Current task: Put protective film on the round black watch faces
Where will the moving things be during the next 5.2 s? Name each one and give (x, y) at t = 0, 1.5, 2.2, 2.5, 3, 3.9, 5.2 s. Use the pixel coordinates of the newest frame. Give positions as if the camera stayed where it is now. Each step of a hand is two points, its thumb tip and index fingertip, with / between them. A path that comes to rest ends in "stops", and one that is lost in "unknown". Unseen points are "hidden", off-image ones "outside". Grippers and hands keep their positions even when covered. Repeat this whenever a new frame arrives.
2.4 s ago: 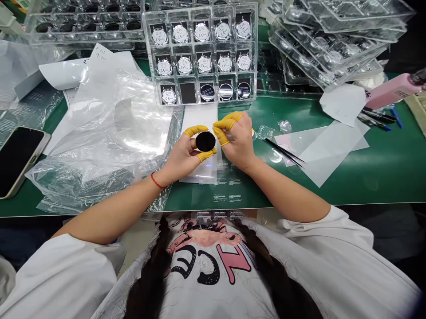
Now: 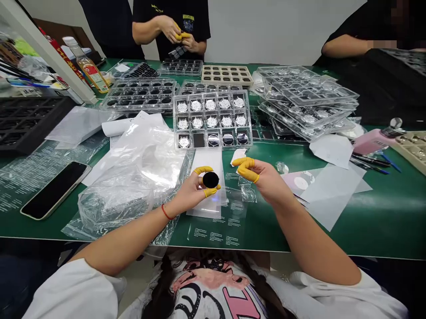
round black watch face: (210, 180) (217, 187) (215, 183) (216, 184) (215, 184) (216, 183) hidden
white and yellow scraper card: (241, 173) (241, 173) (246, 171) (243, 169) (217, 175) (218, 196) hidden
clear protective film with white text: (230, 172) (216, 187) (215, 184) (215, 185) (214, 185) (215, 184) hidden
left hand: (218, 189)/(211, 173) (222, 199)/(217, 178) (222, 195)/(216, 177) (222, 195)/(217, 177) (221, 195)/(217, 177) (220, 198)/(217, 177) (217, 187)/(218, 178)
right hand: (235, 169)/(241, 176) (217, 180)/(221, 182) (246, 178)/(251, 170) (243, 171)/(246, 172) (223, 178)/(221, 179) (230, 193)/(220, 196) (193, 136)/(193, 138)

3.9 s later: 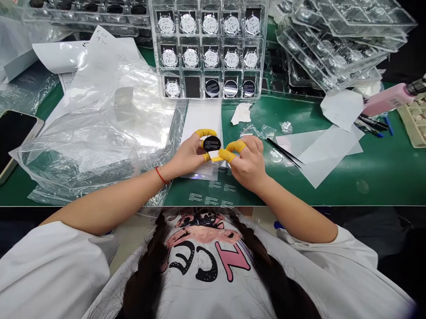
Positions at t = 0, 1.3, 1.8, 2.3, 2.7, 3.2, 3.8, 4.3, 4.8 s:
round black watch face: (212, 144) hidden hidden (193, 88) stops
round black watch face: (172, 89) (172, 89) (174, 84) (210, 138) (209, 143) (208, 144) (203, 141) (204, 139) (197, 130)
white and yellow scraper card: (216, 156) hidden hidden (255, 128) stops
small white wiping cloth: (242, 113) (242, 113) (242, 113) (242, 113) (242, 113) (238, 116) (206, 144) (203, 149) (227, 116)
left hand: (217, 158)/(215, 136) (214, 146)/(215, 136) (211, 134)/(209, 130) (219, 146)/(210, 123) (220, 153)/(215, 134) (219, 154)/(209, 134) (215, 154)/(209, 133) (214, 152)/(207, 130) (209, 141)/(195, 120)
right hand: (229, 153)/(217, 157) (183, 78)/(183, 82) (178, 88)/(176, 91) (215, 137)/(212, 131) (231, 133)/(226, 132) (242, 111)/(240, 113) (210, 144)/(203, 145) (207, 149)/(201, 151) (235, 120)/(231, 117)

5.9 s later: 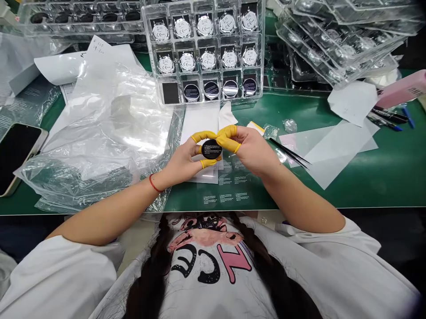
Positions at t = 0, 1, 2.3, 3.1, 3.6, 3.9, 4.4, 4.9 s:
white and yellow scraper card: (256, 128) (256, 128) (219, 144) (230, 146) (215, 157) (214, 159) (216, 137) (243, 131)
right hand: (213, 140)/(218, 143) (213, 139)/(218, 143) (224, 146)/(218, 142) (231, 149)/(226, 147) (219, 158)/(215, 157) (223, 157)/(217, 159) (220, 142)/(214, 140) (241, 127)/(243, 120)

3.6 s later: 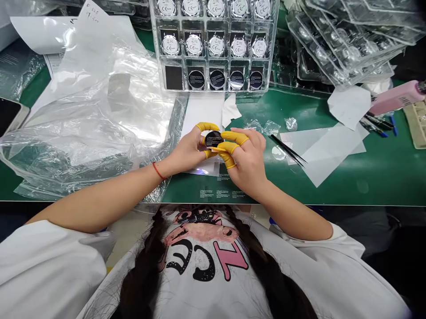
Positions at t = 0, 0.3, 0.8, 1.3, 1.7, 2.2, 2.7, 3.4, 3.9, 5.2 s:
round black watch face: (214, 140) (214, 141) (214, 142) (213, 138) (209, 124) (174, 80) stops
round black watch face: (170, 44) (170, 44) (170, 44) (170, 44) (170, 44) (171, 42) (190, 67) (211, 143) (210, 140) (205, 128)
white and yellow scraper card: (218, 149) (216, 151) (219, 128) (247, 125) (247, 124) (248, 122) stops
left hand: (217, 154)/(217, 132) (216, 155)/(216, 132) (219, 154)/(217, 133) (221, 151)/(215, 130) (221, 147)/(212, 122) (218, 149)/(219, 138) (198, 112)/(211, 118) (225, 157)/(221, 127) (218, 153)/(212, 129) (215, 143)/(202, 119)
right hand: (223, 150)/(219, 149) (226, 149)/(220, 151) (225, 133)/(218, 132) (244, 121)/(247, 114) (211, 115)/(203, 103) (171, 45)/(166, 42) (190, 75)/(190, 74) (216, 144)/(212, 147) (230, 108)/(232, 103) (222, 130)/(218, 132)

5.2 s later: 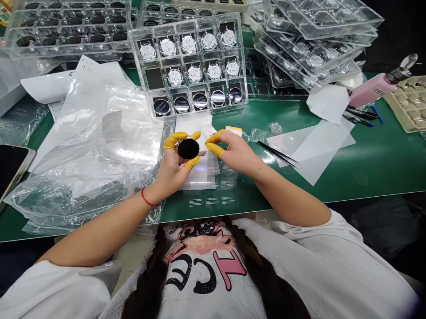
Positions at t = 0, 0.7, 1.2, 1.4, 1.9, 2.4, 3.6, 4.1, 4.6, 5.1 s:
round black watch face: (188, 149) (202, 156) stops
white and yellow scraper card: (234, 132) (234, 132) (234, 132) (234, 132) (234, 132) (234, 132) hidden (233, 135) (201, 153) (204, 141)
clear protective film with white text: hidden (207, 151) (199, 156) stops
left hand: (201, 160)/(187, 140) (209, 167)/(202, 146) (209, 167)/(203, 146) (209, 168)/(203, 147) (207, 169)/(203, 147) (208, 169)/(204, 147) (209, 167)/(203, 147) stops
right hand: (208, 146)/(205, 148) (209, 142)/(216, 146) (203, 151)/(209, 153) (204, 152)/(208, 154) (203, 152)/(207, 153) (204, 151)/(208, 153) (213, 142)/(213, 143) (235, 139)/(237, 137) (206, 158)/(205, 160) (211, 142)/(209, 141)

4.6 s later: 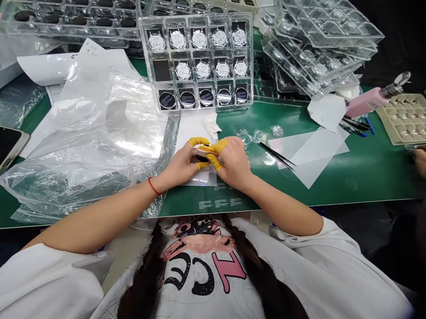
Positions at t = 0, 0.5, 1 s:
white and yellow scraper card: (206, 150) (210, 138) (237, 134)
left hand: (210, 164)/(208, 146) (214, 163)/(207, 144) (214, 159)/(206, 135)
right hand: (211, 155)/(209, 157) (217, 139)/(214, 138) (206, 138)/(200, 124)

